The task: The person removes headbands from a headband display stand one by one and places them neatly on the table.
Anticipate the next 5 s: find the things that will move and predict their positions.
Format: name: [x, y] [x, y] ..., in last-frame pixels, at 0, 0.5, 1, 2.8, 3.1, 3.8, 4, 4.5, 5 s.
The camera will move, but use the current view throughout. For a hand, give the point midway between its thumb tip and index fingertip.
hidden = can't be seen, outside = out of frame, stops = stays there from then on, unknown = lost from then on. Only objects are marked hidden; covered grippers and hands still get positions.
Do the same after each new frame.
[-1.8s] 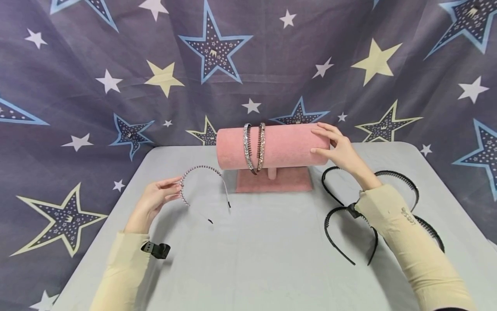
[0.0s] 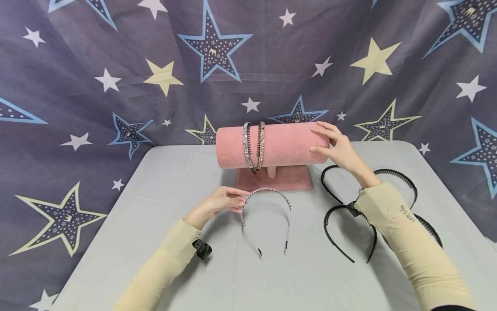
thin pink beaded wire headband: [266, 219] [279, 225] [288, 227] [293, 234] stops
left hand: [242, 198] [254, 201] [262, 204] [269, 213] [269, 213] [264, 196] [261, 187] [252, 172] [244, 163]

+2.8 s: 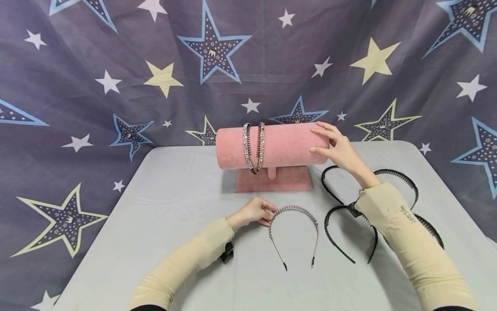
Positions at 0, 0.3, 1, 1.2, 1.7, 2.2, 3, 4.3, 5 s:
black headband with silver rhinestones: [248, 148] [248, 148] [248, 148] [248, 148] [248, 148] [248, 148] [248, 147] [240, 147] [230, 148]
left hand: [270, 213] [269, 213] [265, 196] [261, 188] [252, 173] [244, 164] [244, 158] [234, 159] [224, 159]

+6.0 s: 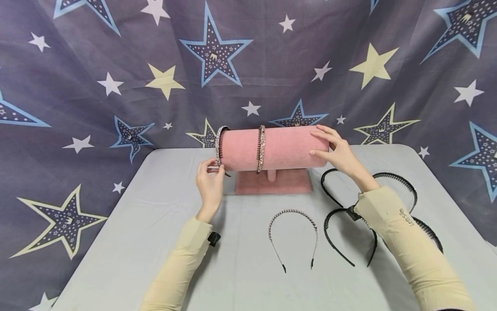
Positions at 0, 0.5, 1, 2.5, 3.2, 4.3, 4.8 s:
black headband with silver rhinestones: [221, 150] [216, 150] [207, 150] [200, 184] [218, 200] [235, 217] [240, 223]
left hand: [214, 163] [208, 163] [197, 162] [179, 188] [194, 200] [210, 215] [215, 220]

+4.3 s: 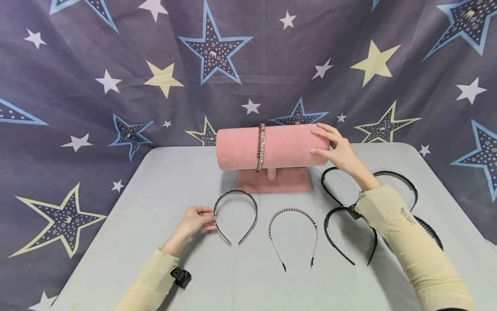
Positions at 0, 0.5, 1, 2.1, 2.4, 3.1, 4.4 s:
black headband with silver rhinestones: [235, 216] [240, 222] [242, 225] stops
left hand: [210, 214] [215, 219] [217, 222] [218, 224] [218, 223] [216, 220] [237, 179]

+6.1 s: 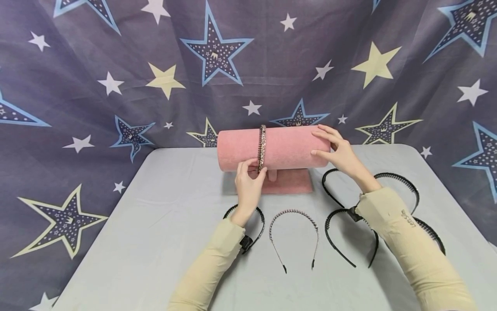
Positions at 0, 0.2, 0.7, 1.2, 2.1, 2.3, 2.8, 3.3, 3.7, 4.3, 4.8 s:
black headband with rose-gold rhinestones: [262, 149] [262, 149] [263, 149] [263, 149] [253, 148] [252, 147] [245, 148] [240, 148] [236, 148] [231, 148] [224, 149]
left hand: [257, 163] [257, 164] [258, 164] [256, 164] [246, 164] [244, 164] [238, 164] [233, 164] [229, 165] [223, 165] [216, 165]

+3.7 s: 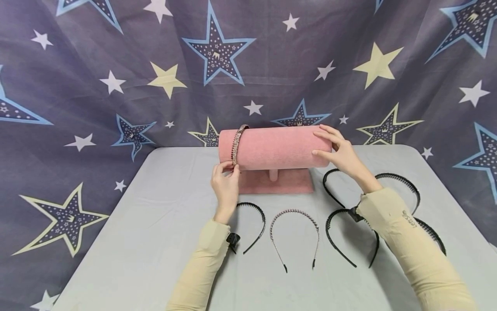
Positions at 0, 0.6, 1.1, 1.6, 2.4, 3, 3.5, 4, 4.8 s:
black headband with rose-gold rhinestones: [238, 148] [232, 148] [225, 149] [221, 149] [211, 149] [199, 157] [197, 167] [190, 177] [191, 193]
left hand: [230, 164] [224, 164] [218, 165] [213, 164] [200, 162] [184, 168] [175, 173] [167, 182] [165, 193]

